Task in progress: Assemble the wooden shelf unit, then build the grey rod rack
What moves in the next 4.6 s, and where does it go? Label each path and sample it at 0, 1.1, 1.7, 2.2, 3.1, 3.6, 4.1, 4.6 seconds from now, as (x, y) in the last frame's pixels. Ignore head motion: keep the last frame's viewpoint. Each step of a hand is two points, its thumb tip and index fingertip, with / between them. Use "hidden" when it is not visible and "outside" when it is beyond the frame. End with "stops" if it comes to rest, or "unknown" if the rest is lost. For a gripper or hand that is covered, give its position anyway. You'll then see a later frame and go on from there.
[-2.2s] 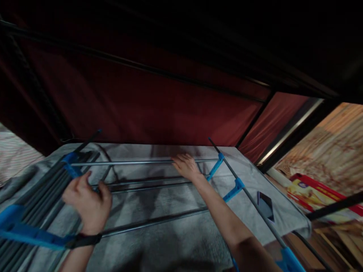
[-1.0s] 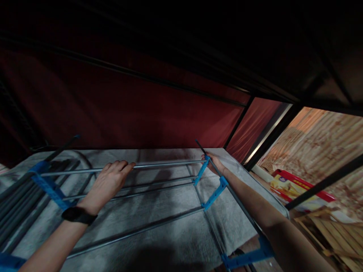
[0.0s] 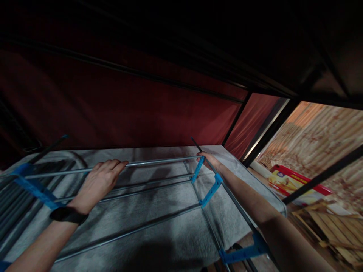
left hand: (118, 172)/(127, 164) (118, 172)/(126, 165) (118, 171)/(126, 165) (117, 172)/(126, 165) (119, 171)/(126, 165) (120, 171)/(127, 165) (123, 171)/(128, 165) (145, 204)/(150, 194)
right hand: (198, 154)/(198, 156) (198, 155)/(199, 157) (198, 154)/(198, 156) (198, 154)/(198, 156) (197, 154)/(199, 157) (198, 155)/(199, 157) (197, 153)/(198, 156) (198, 178)/(198, 176)

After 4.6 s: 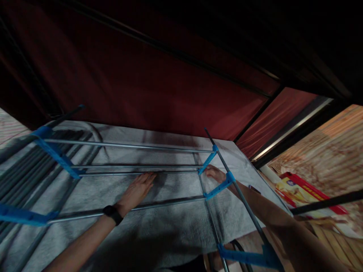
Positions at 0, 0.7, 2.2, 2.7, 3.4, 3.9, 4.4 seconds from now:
grey rod rack with blue connectors: (145, 174) (148, 174) (142, 177) (141, 180) (135, 182) (139, 178) (139, 179)
left hand: (152, 184)/(158, 177) (155, 175)/(159, 173) (152, 176)/(156, 175) (152, 179)/(157, 175) (53, 146)/(48, 141) (44, 140)/(49, 140) (44, 143)/(51, 145)
right hand: (207, 170)/(207, 168) (198, 169)/(200, 170) unknown

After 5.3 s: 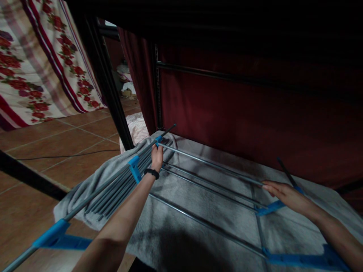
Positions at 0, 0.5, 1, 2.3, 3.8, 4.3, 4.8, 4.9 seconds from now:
right hand: (264, 187)/(259, 187) (264, 187)/(260, 191) (265, 188)/(258, 188) (265, 186)/(261, 190) (296, 183)/(294, 188) (296, 183)/(291, 188) (309, 170)/(309, 172) (317, 154)/(314, 152)

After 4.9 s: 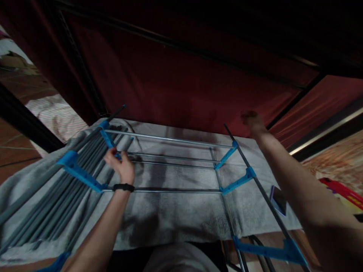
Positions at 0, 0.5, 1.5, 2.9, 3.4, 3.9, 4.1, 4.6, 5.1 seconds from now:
left hand: (125, 153)/(118, 148) (162, 172)/(167, 170) (179, 165)/(182, 164) stops
right hand: (242, 115)/(240, 114) (196, 167)/(192, 166) (216, 171)/(216, 169) stops

